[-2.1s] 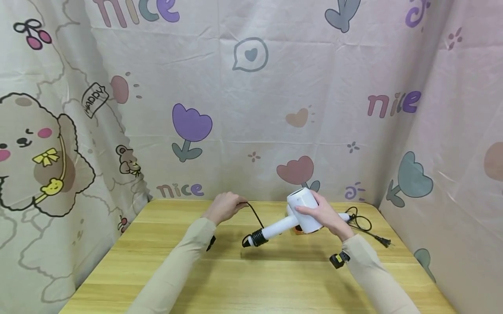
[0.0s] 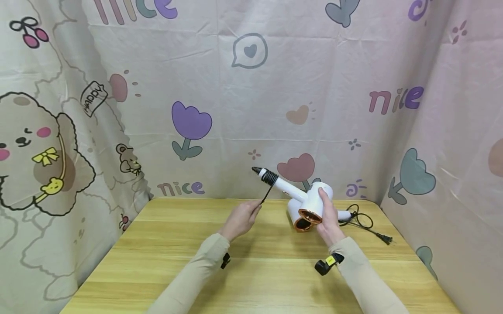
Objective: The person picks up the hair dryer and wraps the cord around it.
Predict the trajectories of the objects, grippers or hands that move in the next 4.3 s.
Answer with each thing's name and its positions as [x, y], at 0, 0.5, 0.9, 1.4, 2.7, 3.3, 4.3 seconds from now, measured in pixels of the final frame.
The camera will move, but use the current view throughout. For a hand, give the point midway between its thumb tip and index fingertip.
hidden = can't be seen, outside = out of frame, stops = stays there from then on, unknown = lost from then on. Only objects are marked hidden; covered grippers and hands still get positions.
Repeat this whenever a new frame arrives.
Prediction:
white hair dryer with black cord: [304, 198] [301, 201] [300, 204] [297, 207] [299, 205] [297, 206] [290, 215]
left hand: [257, 206] [255, 210] [257, 210] [266, 214] [263, 215] [257, 214] [249, 202]
right hand: [316, 190] [313, 193] [309, 195] [302, 197] [306, 196] [306, 198] [296, 203]

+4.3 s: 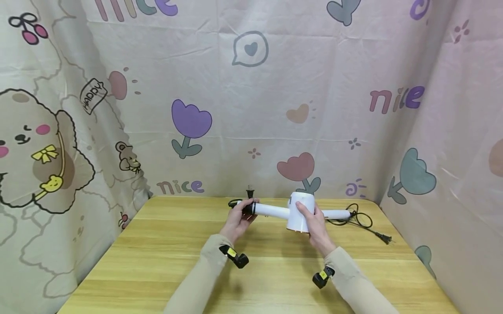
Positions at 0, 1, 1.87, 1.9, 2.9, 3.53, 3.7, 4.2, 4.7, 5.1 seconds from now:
white hair dryer with black cord: [289, 214] [258, 224] [252, 229] [251, 229] [249, 230] [245, 231] stops
left hand: [248, 200] [215, 224] [209, 229] [208, 229] [212, 232] [205, 232] [202, 232] [205, 233] [220, 222] [245, 214]
right hand: [296, 202] [262, 214] [254, 218] [253, 219] [253, 219] [265, 229] [271, 232] [292, 220] [308, 213] [322, 216]

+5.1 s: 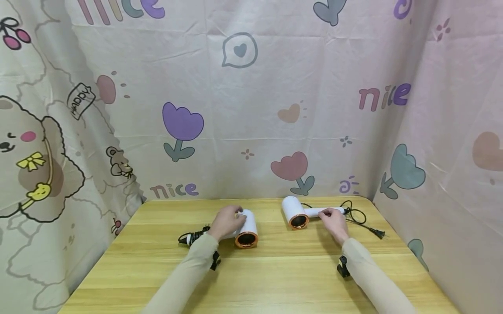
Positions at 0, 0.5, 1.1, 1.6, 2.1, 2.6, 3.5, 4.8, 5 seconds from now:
white hair dryer with black cord: [304, 213] [304, 213] [305, 212] [300, 216] [296, 220] [284, 212] [244, 197] [234, 198] [235, 199]
left hand: [240, 216] [271, 214] [294, 219] [299, 222] [279, 216] [270, 205] [227, 191] [216, 194] [217, 195]
right hand: [317, 214] [331, 213] [344, 211] [343, 212] [335, 218] [327, 209] [322, 206] [337, 200] [306, 197]

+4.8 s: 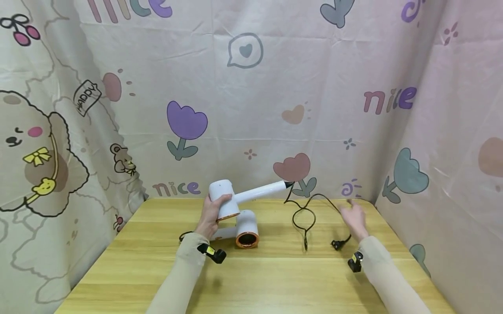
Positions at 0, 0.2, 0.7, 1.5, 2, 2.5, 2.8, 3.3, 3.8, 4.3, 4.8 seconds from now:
white hair dryer with black cord: [237, 198] [238, 199] [234, 205] [237, 208] [237, 210] [238, 210] [240, 211] [239, 211] [237, 207] stops
right hand: [340, 202] [308, 199] [287, 210] [280, 213] [279, 217] [278, 219] [279, 218] [278, 215] [278, 203] stops

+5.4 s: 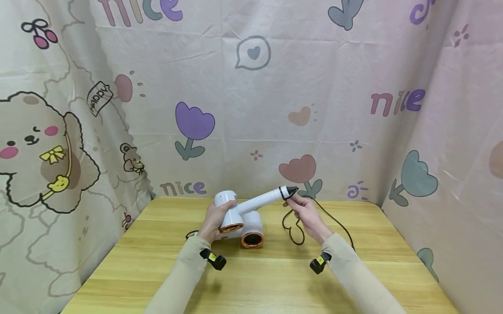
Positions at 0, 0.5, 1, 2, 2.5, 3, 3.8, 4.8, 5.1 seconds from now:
white hair dryer with black cord: [239, 209] [237, 213] [240, 213] [241, 210] [238, 206] [239, 205] [244, 213] [242, 222] [241, 220]
left hand: [224, 202] [223, 204] [224, 201] [226, 201] [219, 197] [222, 197] [230, 205] [231, 211] [228, 209]
right hand: [281, 199] [285, 209] [278, 212] [280, 206] [282, 202] [286, 212] [301, 213] [288, 198] [285, 202]

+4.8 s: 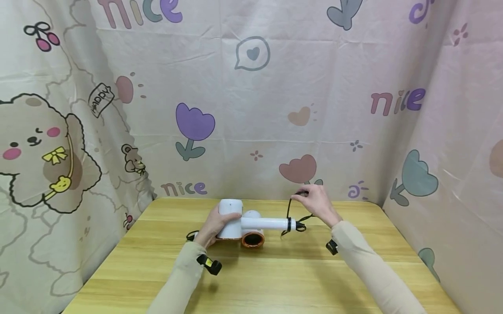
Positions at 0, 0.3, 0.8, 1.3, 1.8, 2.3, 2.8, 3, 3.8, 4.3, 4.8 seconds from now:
white hair dryer with black cord: [242, 222] [241, 220] [239, 212] [232, 203] [232, 201] [234, 201] [242, 211] [243, 215] [243, 216] [240, 209] [236, 204]
left hand: [231, 211] [228, 209] [222, 201] [214, 195] [213, 195] [217, 197] [227, 205] [230, 208] [228, 204] [223, 199] [218, 196]
right hand: [288, 198] [285, 202] [282, 205] [281, 203] [285, 205] [293, 201] [296, 192] [294, 188] [286, 191] [282, 200] [282, 209]

